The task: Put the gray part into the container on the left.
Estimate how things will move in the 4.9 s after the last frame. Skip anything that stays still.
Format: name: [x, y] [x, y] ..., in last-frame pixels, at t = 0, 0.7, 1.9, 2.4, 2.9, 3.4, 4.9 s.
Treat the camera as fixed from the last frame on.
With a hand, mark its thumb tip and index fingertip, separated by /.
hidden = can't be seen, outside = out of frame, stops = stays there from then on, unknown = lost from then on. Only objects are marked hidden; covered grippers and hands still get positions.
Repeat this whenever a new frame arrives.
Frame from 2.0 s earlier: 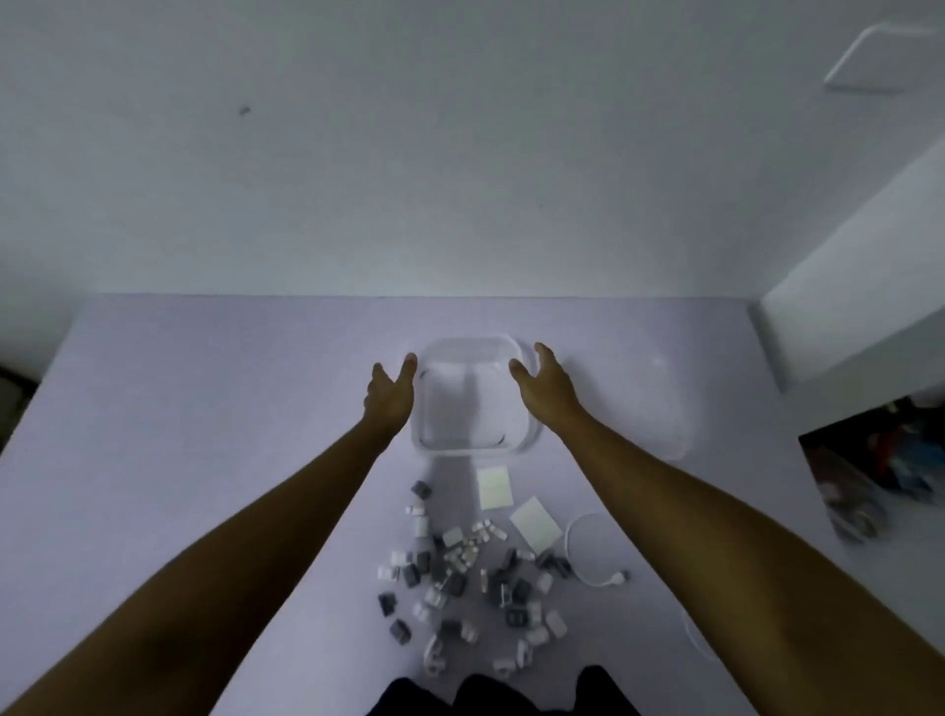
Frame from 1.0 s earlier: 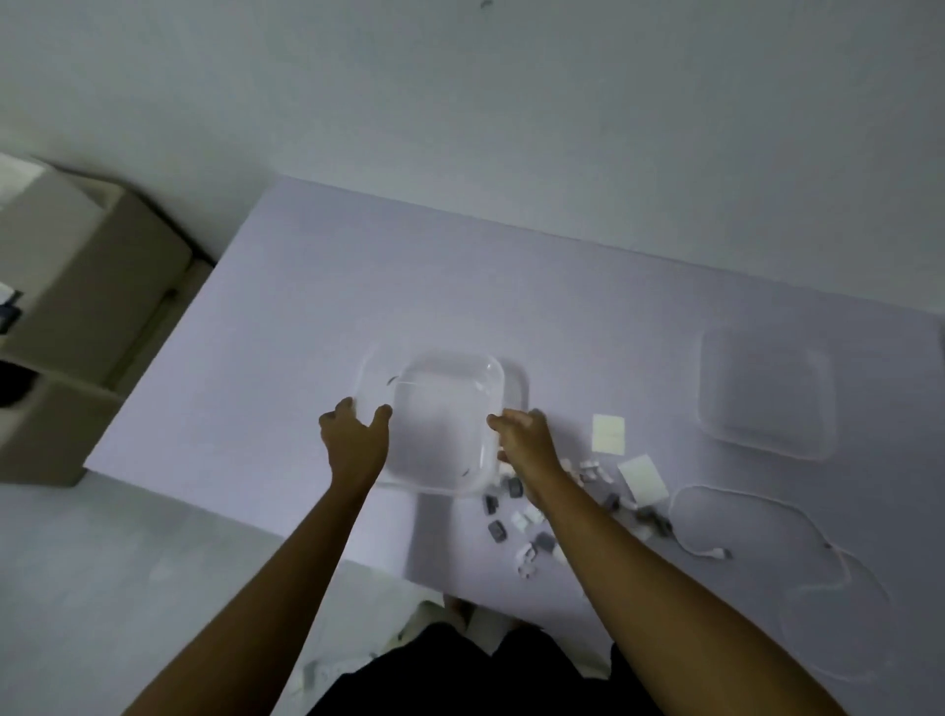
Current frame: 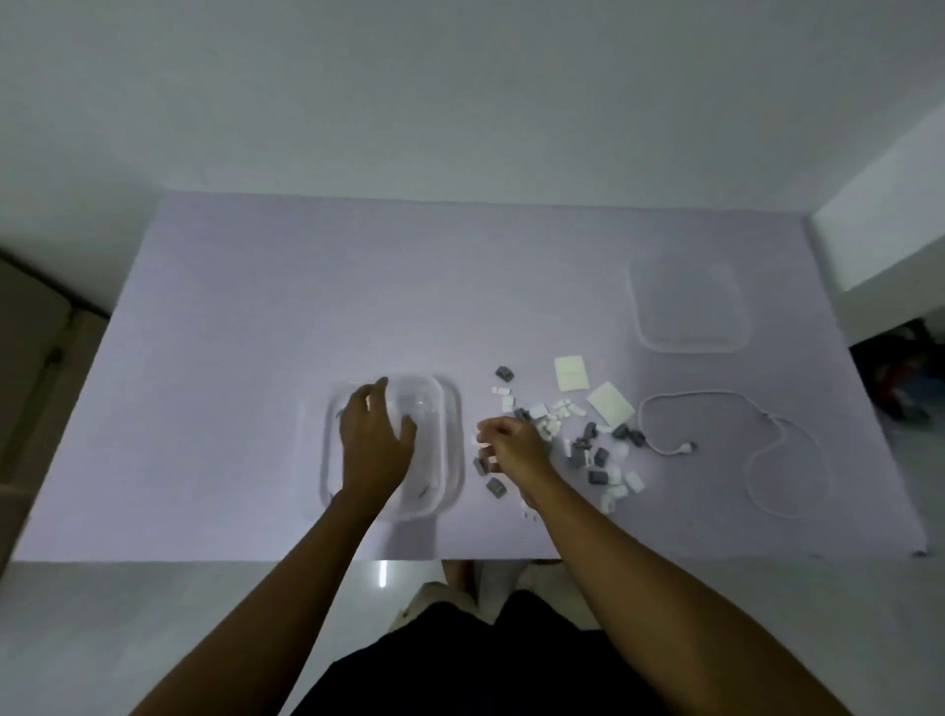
bunch of gray clips: hidden [507, 373] [510, 402] [513, 428] [506, 434] [524, 430] [524, 440]
bunch of gray clips: hidden [526, 416] [579, 448] [585, 448] [575, 459] [599, 465] [598, 437]
left hand: [414, 418]/[392, 385] [494, 383]/[508, 367] [516, 404]/[509, 417] [520, 424]/[507, 424] [503, 408]/[494, 425] [530, 425]/[522, 431] [537, 429]/[534, 443]
right hand: [492, 434]/[482, 435] [525, 419]/[525, 410] [583, 440]/[584, 438] [573, 451]/[586, 436] [568, 462]/[580, 451] [601, 445]/[601, 455] [593, 440]/[589, 431]

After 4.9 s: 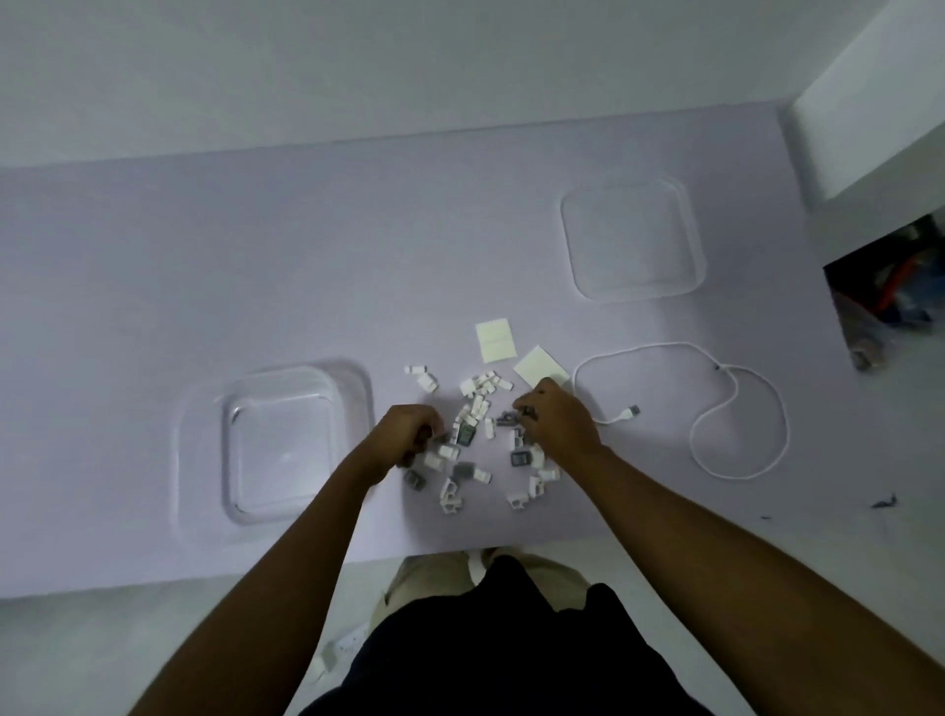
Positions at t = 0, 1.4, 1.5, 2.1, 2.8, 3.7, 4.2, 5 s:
bunch of gray clips: [424, 437] hidden hidden hidden hidden [409, 439] [379, 452] [302, 479]
bunch of gray clips: [526, 412] [538, 411] [535, 405] [509, 403] [518, 433] [476, 432] [484, 414] [417, 397]
left hand: [440, 421]/[435, 439] [457, 426]/[439, 424] [450, 420]/[439, 425] [429, 433]/[399, 436] [419, 441]/[408, 446] [415, 429]/[412, 443] [383, 437]/[382, 449] [244, 498]/[238, 496]
right hand: [519, 417]/[516, 405] [529, 396]/[533, 417] [519, 406]/[525, 414] [504, 400]/[509, 413] [496, 394]/[509, 429] [469, 448]/[478, 433] [464, 397]/[473, 407] [403, 398]/[415, 408]

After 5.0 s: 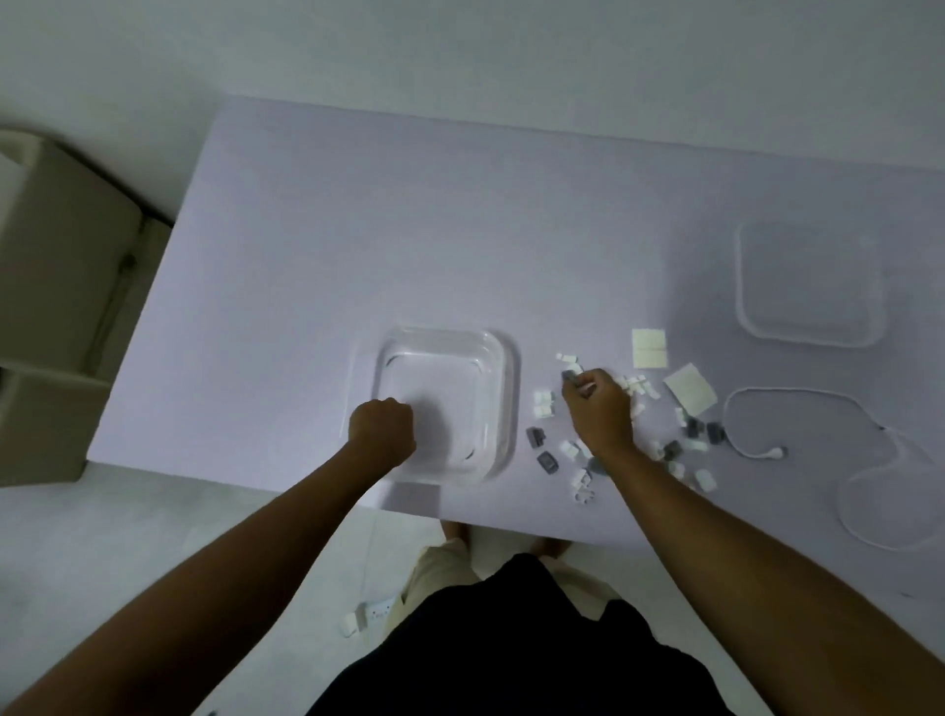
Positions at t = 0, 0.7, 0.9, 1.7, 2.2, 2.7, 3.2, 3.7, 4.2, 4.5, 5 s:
bunch of gray clips: [455, 433] [390, 438] stops
bunch of gray clips: [577, 384] [441, 371] [417, 406] [401, 426] stops
bunch of gray clips: hidden hidden hidden hidden hidden hidden hidden [562, 453] [579, 449] [598, 447] [669, 442]
bunch of gray clips: hidden hidden hidden hidden hidden hidden [601, 466] [638, 458] [664, 474] [663, 471] [759, 483]
left hand: [399, 437]/[391, 434] [362, 384]/[345, 369] [350, 380]/[356, 382] [359, 378]/[370, 396] [361, 377]/[372, 393] [400, 356]/[386, 335] [560, 462]/[567, 433] [560, 454]/[558, 455] [582, 443]/[587, 435] [606, 426]/[603, 434] [688, 439]/[673, 444]
right hand: [566, 381]/[576, 393] [426, 373]/[437, 385] [403, 404]/[417, 415] [421, 435]/[416, 397] [409, 441]/[397, 383] [452, 414]/[439, 390] [609, 484]/[595, 455] [641, 460]/[632, 454] [658, 478]/[661, 466] [659, 477]/[661, 471] [768, 469]/[760, 474]

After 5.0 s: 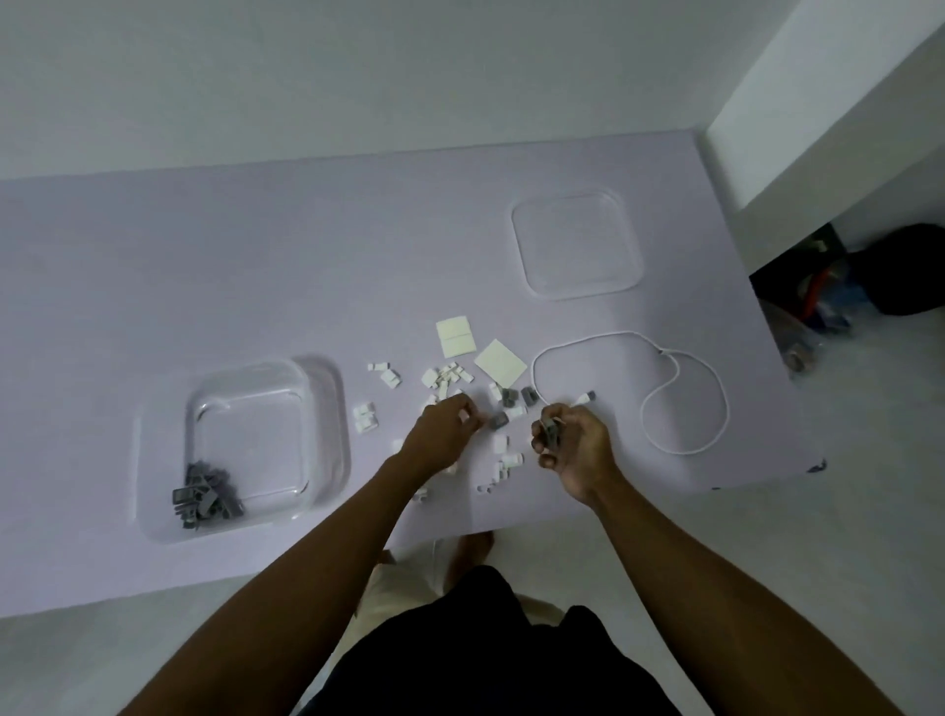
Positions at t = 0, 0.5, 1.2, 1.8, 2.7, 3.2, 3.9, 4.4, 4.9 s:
bunch of gray clips: [470, 419] [498, 414] [465, 402] hidden hidden hidden hidden hidden hidden
bunch of gray clips: [551, 433] [537, 395] [525, 384] [499, 390] [524, 414] [521, 400] [517, 381] [495, 388] [544, 343]
left hand: [483, 411]/[476, 420] [504, 415]/[492, 414] [475, 398]/[467, 410] [462, 398]/[452, 411] [473, 396]/[467, 405] [464, 397]/[458, 408] [458, 394]/[451, 405] [453, 388]/[449, 395] [446, 382]/[459, 394]
right hand: [556, 417]/[548, 424] [525, 395]/[541, 396] [515, 389]/[526, 376] [493, 402]/[507, 395] [524, 421]/[523, 409] [532, 388]/[540, 380] [498, 372]/[519, 394] [485, 399]/[493, 381] [543, 325]/[538, 333]

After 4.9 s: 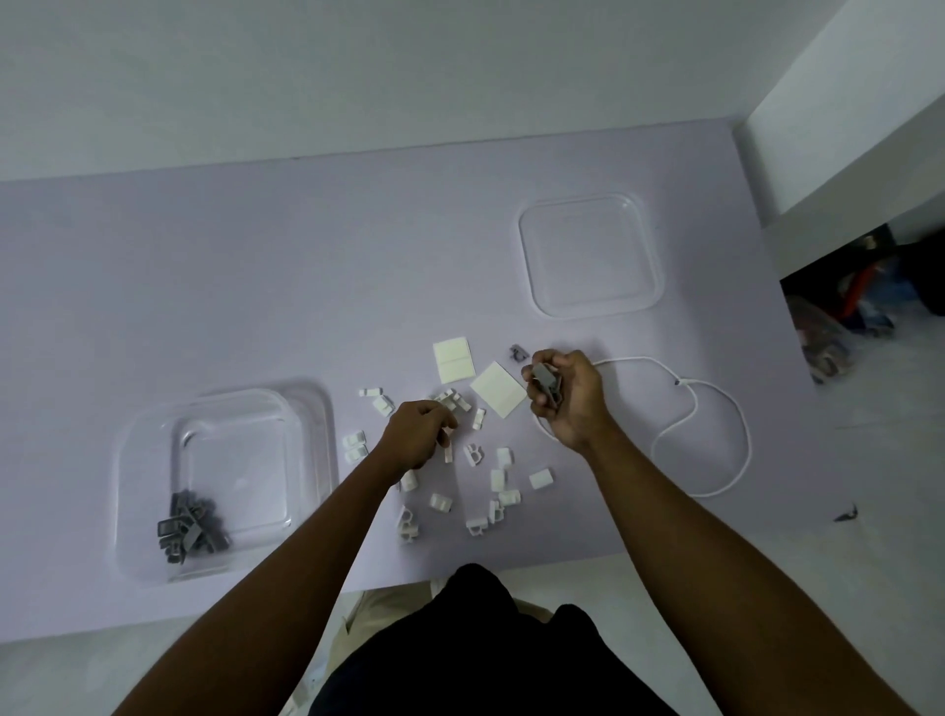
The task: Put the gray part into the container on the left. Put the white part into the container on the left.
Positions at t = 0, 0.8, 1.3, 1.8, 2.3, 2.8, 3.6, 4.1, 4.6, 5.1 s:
bunch of gray clips: hidden [285, 459] [246, 499] [210, 535] [182, 512] stops
bunch of gray clips: [546, 381] [434, 343] [199, 481] [220, 521] [171, 545] [186, 531] [194, 534] stops
bunch of white clips: hidden hidden hidden hidden hidden hidden [363, 495] [375, 494] [385, 493] [409, 477]
left hand: [439, 418]/[453, 431] [277, 459]/[266, 489] [184, 532]/[188, 528] [159, 532]/[167, 524] [94, 490]/[114, 510] [94, 487]/[96, 519] [83, 484]/[98, 494] [289, 432]/[295, 417] [353, 451]/[364, 435] [371, 453]/[370, 431]
right hand: [547, 359]/[540, 369] [421, 341]/[429, 356] [173, 455]/[187, 471] [200, 496]/[210, 505] [163, 530]/[169, 532] [205, 525]/[197, 497] [222, 516]/[213, 504] [370, 468]/[360, 453] [392, 495]/[382, 479] [421, 482]/[406, 465]

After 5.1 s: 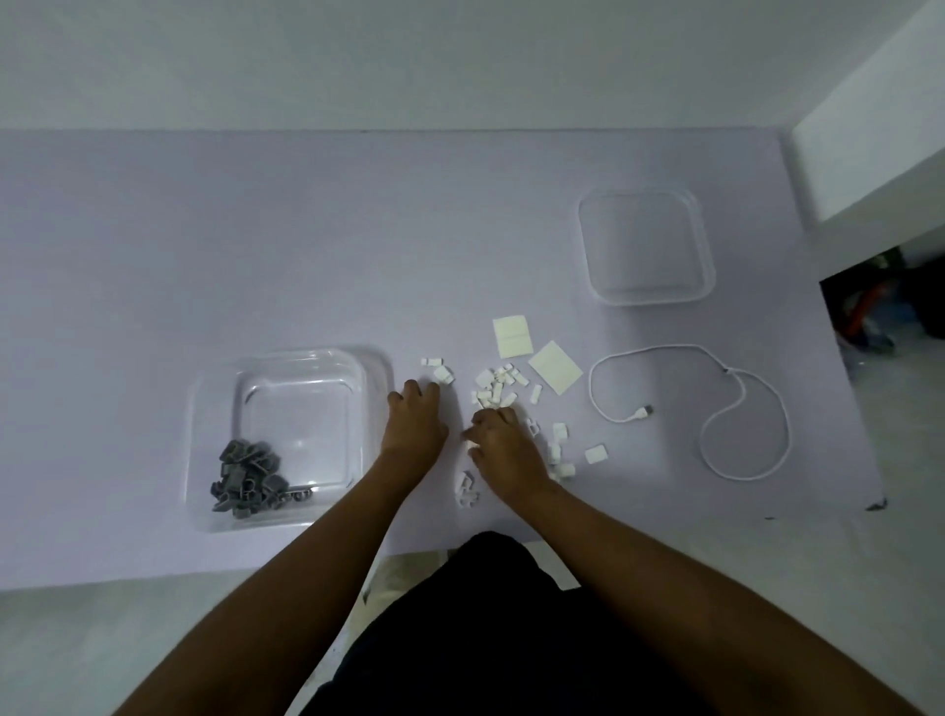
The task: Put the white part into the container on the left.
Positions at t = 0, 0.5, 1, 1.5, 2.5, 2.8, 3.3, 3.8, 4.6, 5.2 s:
bunch of white clips: hidden hidden [438, 403] [444, 402] [443, 399] [451, 414] [462, 436] [474, 460] [472, 451] [464, 441]
bunch of white clips: [472, 443] [484, 440] [513, 414] [567, 412] [492, 376] [521, 389] [543, 426] [511, 450] [526, 449] [537, 445]
left hand: [434, 418]/[432, 398] [434, 410]/[433, 399] [432, 401]/[438, 396] [447, 392]/[444, 395] [438, 397]/[441, 402] [436, 415]/[460, 400] [493, 494]/[458, 461] [484, 482]/[466, 456] [473, 447]/[460, 432] [468, 440]/[461, 445]
right hand: [481, 450]/[466, 433] [489, 447]/[478, 434] [511, 410]/[507, 403] [566, 385]/[560, 397] [480, 386]/[494, 374] [505, 368]/[507, 370] [514, 424]/[529, 441] [496, 451]/[508, 443] [514, 456]/[523, 432] [533, 411]/[529, 435]

